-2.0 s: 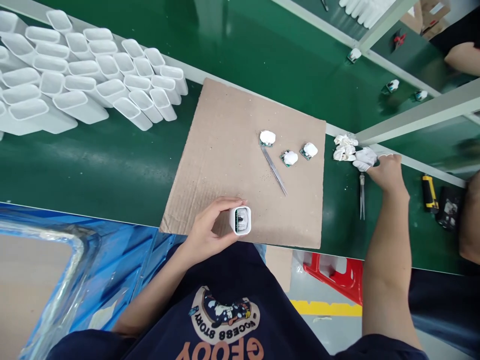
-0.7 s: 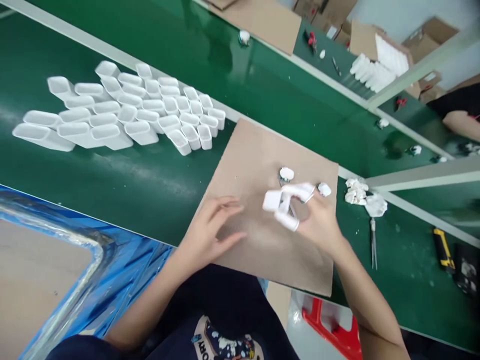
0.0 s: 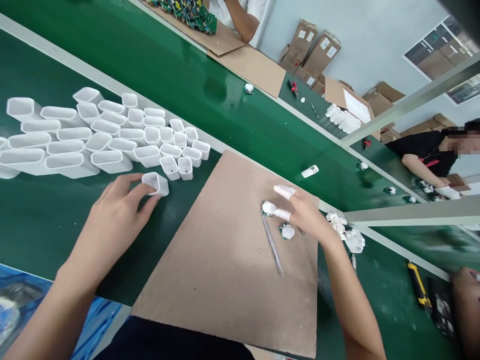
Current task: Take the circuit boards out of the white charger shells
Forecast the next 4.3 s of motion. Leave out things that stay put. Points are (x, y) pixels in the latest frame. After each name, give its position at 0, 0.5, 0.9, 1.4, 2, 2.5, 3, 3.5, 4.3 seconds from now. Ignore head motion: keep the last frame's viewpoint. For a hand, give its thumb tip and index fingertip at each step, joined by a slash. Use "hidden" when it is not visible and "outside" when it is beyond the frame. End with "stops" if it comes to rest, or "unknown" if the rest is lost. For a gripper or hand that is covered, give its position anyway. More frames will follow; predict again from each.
white charger shell: (155, 184) (218, 274) (224, 276) (228, 331) (231, 341) (236, 333) (242, 342) (241, 333) (241, 338)
green circuit board with white top: (268, 208) (268, 208) (269, 293) outside outside (247, 356) (248, 349) (247, 337) (248, 348)
left hand: (159, 196)/(158, 192) (215, 280)/(223, 264) (222, 285)/(231, 263) (227, 343)/(246, 297) (235, 357)/(253, 318) (232, 344)/(254, 311) (241, 335)/(261, 326) (235, 327)/(257, 316) (241, 347)/(260, 313)
right hand: (275, 204)/(276, 182) (264, 209)/(267, 207) (265, 305)/(268, 277) outside/(266, 340) outside outside/(256, 337) outside/(261, 305) (237, 352)/(254, 297) outside/(255, 337)

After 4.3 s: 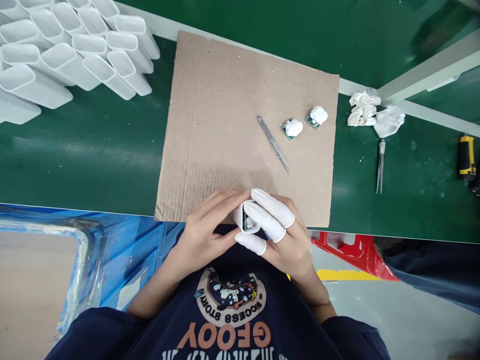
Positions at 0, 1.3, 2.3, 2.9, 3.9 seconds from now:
left hand: (247, 223)/(254, 193) (266, 225)/(236, 220) (265, 225)/(234, 214) (264, 223)/(234, 221) (268, 228)/(238, 219)
right hand: (243, 233)/(247, 208) (245, 228)/(251, 216) (239, 223)/(248, 206) (243, 226)/(241, 226) (245, 228)/(248, 218)

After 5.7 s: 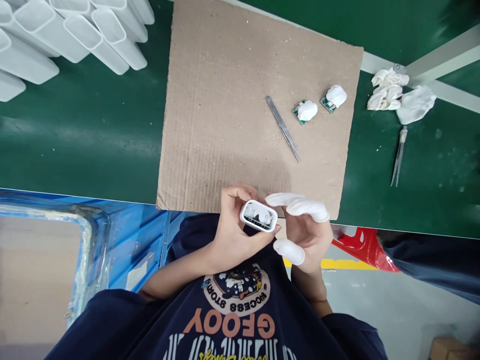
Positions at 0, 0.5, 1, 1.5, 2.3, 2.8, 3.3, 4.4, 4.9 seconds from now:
white charger shell: (258, 216) (279, 124) outside outside stops
white charger shell: (95, 44) (95, 44) (95, 44) (99, 48) (220, 159) (263, 98) (265, 138) (266, 145) (267, 146)
green circuit board with white top: (259, 217) (287, 128) hidden hidden hidden hidden hidden hidden hidden
green circuit board with white top: (305, 111) (305, 111) (305, 111) (302, 111) (268, 167) (315, 99) (306, 114) (280, 135) (284, 136)
left hand: (282, 226)/(254, 205) (227, 180)/(222, 161) (57, 88)/(34, 55) (105, 64)/(108, 54) (219, 173)/(221, 154) (263, 116)/(279, 80) (268, 155)/(281, 107) (262, 147)/(284, 118) (266, 150)/(288, 119)
right hand: (270, 239)/(286, 213) (280, 131)/(284, 100) outside (307, 124)/(297, 115) (286, 179)/(266, 179) (327, 99)/(314, 77) (304, 137)/(323, 84) (269, 158)/(286, 110) (271, 159)/(290, 115)

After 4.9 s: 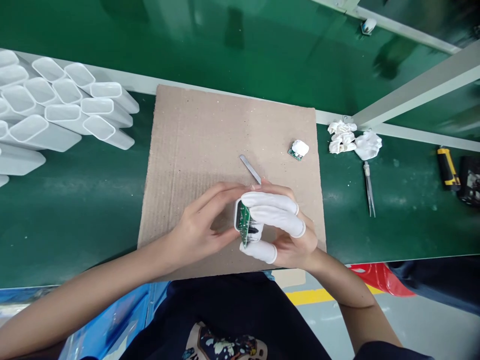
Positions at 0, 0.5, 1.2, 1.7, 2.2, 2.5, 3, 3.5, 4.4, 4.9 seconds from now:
white charger shell: (241, 215) (240, 216) (242, 211) (246, 208) (247, 207) (245, 214) (245, 212) (227, 213) (230, 217) (226, 224)
green circuit board with white top: (247, 224) (242, 223) (235, 212) (238, 212) (234, 209) (238, 215) (245, 212) (233, 212) (241, 217) (240, 224)
left hand: (241, 217)/(254, 195) (241, 220)/(253, 197) (241, 212)/(251, 189) (239, 204)/(254, 198) (246, 210)/(257, 188) (244, 216)/(258, 193) (240, 211)/(256, 191) (239, 209)/(230, 200) (235, 211)/(229, 209) (238, 217)/(223, 213)
right hand: (241, 240)/(246, 218) (240, 240)/(245, 218) (232, 244)/(251, 182) (233, 235)/(236, 181) (247, 220)/(234, 184) (249, 221)/(239, 188) (247, 214)/(237, 186) (234, 231)/(244, 190) (231, 226)/(220, 215) (232, 232)/(227, 220)

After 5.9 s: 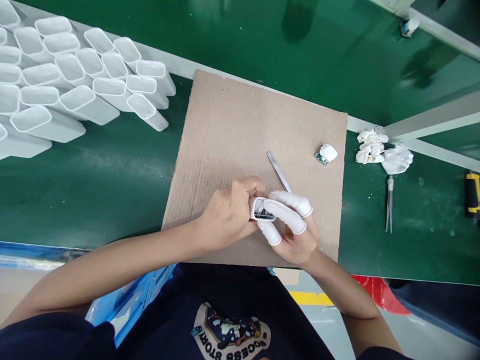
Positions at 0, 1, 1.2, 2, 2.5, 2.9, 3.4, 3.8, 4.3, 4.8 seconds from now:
white charger shell: (262, 209) (259, 212) (259, 214) (260, 201) (261, 200) hidden (315, 61) (346, 51) stops
white charger shell: (147, 112) (147, 112) (147, 112) (147, 112) (147, 112) (147, 112) (146, 110) (177, 130) (178, 121) (237, 190)
green circuit board with white top: (263, 212) (264, 214) (264, 216) (261, 206) (260, 196) (257, 171) hidden hidden hidden hidden
left hand: (265, 211)/(253, 209) (260, 210)/(266, 199) (258, 212)/(266, 203) (258, 196)/(261, 196) (257, 194)/(258, 191) (250, 183)/(258, 157) (148, 132)/(155, 122) (178, 146)/(180, 142) (185, 144)/(165, 106) (238, 200)/(251, 171)
right hand: (263, 216)/(264, 203) (275, 205)/(265, 207) (274, 206)/(265, 209) (253, 230)/(263, 193) (286, 209)/(280, 209) (253, 177)/(249, 159) (312, 69)/(320, 60) (146, 29)/outside outside (301, 221)/(315, 178)

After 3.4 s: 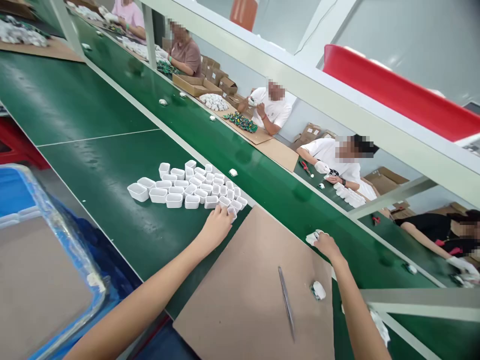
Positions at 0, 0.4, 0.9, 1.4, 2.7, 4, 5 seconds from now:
white charger shell: (312, 238) (320, 247) (320, 247) (320, 247) (320, 247) hidden hidden
white charger shell: (231, 213) (238, 227) (246, 227) (269, 282) (283, 279) (282, 302) (284, 305)
green circuit board with white top: (233, 172) (233, 172) (258, 190) (311, 303) (333, 309) (295, 307) (294, 314)
left hand: (228, 224)/(232, 220) (235, 236)/(238, 235) (246, 240)/(247, 220) (268, 289)/(283, 272) (281, 293)/(295, 280) (279, 306)/(298, 294) (282, 311)/(302, 298)
right hand: (310, 229)/(314, 227) (245, 186)/(244, 177) (256, 185)/(258, 184) (305, 315)/(312, 289) (303, 314)/(313, 284) (286, 321)/(301, 301) (285, 330)/(311, 308)

